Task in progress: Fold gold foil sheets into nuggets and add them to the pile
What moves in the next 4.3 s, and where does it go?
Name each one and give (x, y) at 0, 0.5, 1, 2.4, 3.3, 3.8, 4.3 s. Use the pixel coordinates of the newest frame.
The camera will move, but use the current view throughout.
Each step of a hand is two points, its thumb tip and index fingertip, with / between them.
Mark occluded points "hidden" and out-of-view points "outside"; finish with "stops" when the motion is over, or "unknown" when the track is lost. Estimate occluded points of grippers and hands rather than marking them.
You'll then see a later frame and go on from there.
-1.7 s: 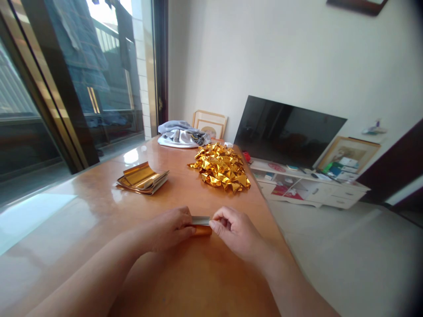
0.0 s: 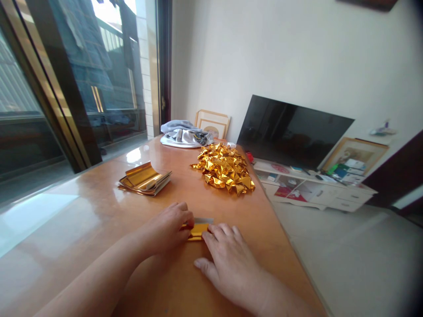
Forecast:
left hand: (189, 231)/(191, 232) (180, 229)/(184, 226) (184, 225)/(189, 232) (176, 230)/(185, 236) (192, 232)/(195, 233) stops
right hand: (198, 263)/(202, 240) (198, 262)/(203, 239) (198, 262)/(202, 239) (198, 262)/(203, 239) (201, 269)/(202, 233) (206, 273)/(208, 234) (202, 259)/(203, 241)

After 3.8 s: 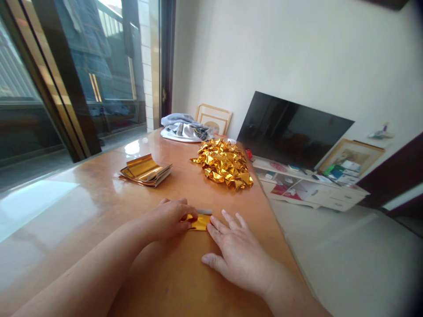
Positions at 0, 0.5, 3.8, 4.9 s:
right hand: (204, 259)/(206, 225) (201, 247)/(202, 230) (215, 226)/(212, 228) (203, 222)/(202, 222)

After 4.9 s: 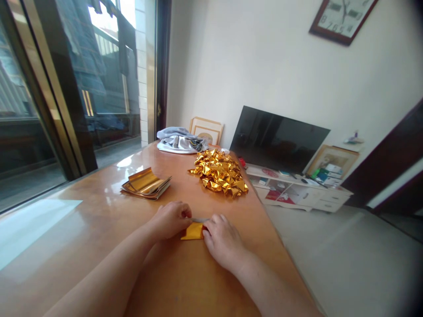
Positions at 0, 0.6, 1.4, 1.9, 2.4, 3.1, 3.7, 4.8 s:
gold foil sheet with white backing: (194, 230) (197, 231) (199, 231) (199, 231) (206, 233) (202, 233) stops
left hand: (188, 221)/(188, 221) (187, 226)/(188, 227) (189, 225)/(190, 225) (187, 227)/(191, 225) (195, 231)/(198, 226) (190, 238)/(198, 239) (189, 234)/(195, 240) (187, 239)/(191, 239)
right hand: (206, 231)/(205, 231) (210, 229)/(208, 232) (213, 227)/(213, 227) (212, 228)/(209, 219) (215, 220)/(215, 222) (213, 217)/(211, 211) (207, 234)/(201, 232) (208, 251)/(201, 235)

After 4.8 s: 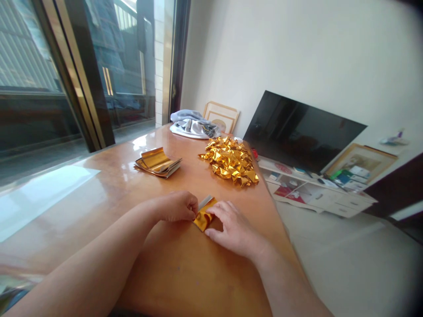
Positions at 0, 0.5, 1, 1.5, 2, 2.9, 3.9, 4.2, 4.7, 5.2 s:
right hand: (211, 232)/(206, 216) (209, 231)/(208, 223) (206, 225)/(202, 220) (207, 230)/(204, 225) (224, 209)/(223, 199) (208, 225)/(203, 219) (206, 217)/(208, 222) (205, 215)/(208, 219) stops

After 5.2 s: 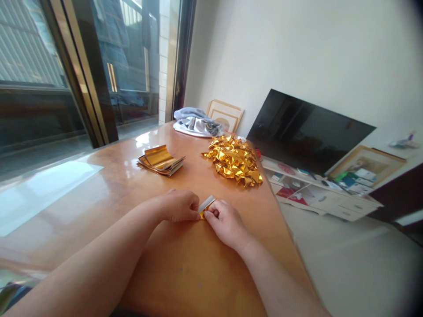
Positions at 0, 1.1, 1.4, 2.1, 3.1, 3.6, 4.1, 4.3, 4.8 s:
gold foil sheet with white backing: (204, 208) (204, 208) (205, 208) (207, 211) (213, 210) (210, 207) stops
left hand: (198, 217)/(193, 216) (199, 216)/(195, 213) (200, 215)/(199, 213) (197, 216)/(207, 217) (198, 217)/(207, 217) (195, 217)/(204, 215) (208, 215)/(201, 212) (209, 216)/(201, 211) (199, 218)/(199, 211)
right hand: (208, 213)/(211, 217) (208, 213)/(210, 215) (209, 212)/(210, 215) (215, 212)/(211, 212) (224, 220)/(221, 225) (208, 217)/(218, 216) (212, 218)/(215, 215) stops

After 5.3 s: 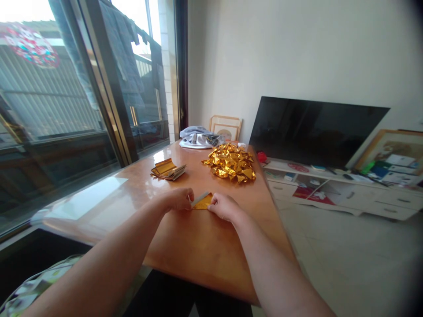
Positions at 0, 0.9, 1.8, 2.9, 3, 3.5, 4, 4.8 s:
gold foil sheet with white backing: (202, 202) (204, 199) (204, 213) (210, 208) stops
left hand: (189, 210)/(192, 203) (196, 203)/(193, 203) (197, 202)/(201, 197) (203, 219)/(210, 217) (204, 220)/(211, 218) (205, 220)/(210, 220) (206, 215)/(208, 219) (207, 210)/(204, 214)
right hand: (210, 209)/(213, 208) (211, 208)/(213, 208) (207, 212)/(208, 206) (218, 209)/(216, 204) (219, 210)/(218, 205) (223, 218)/(217, 220) (224, 220)/(218, 221) (221, 219)/(222, 220)

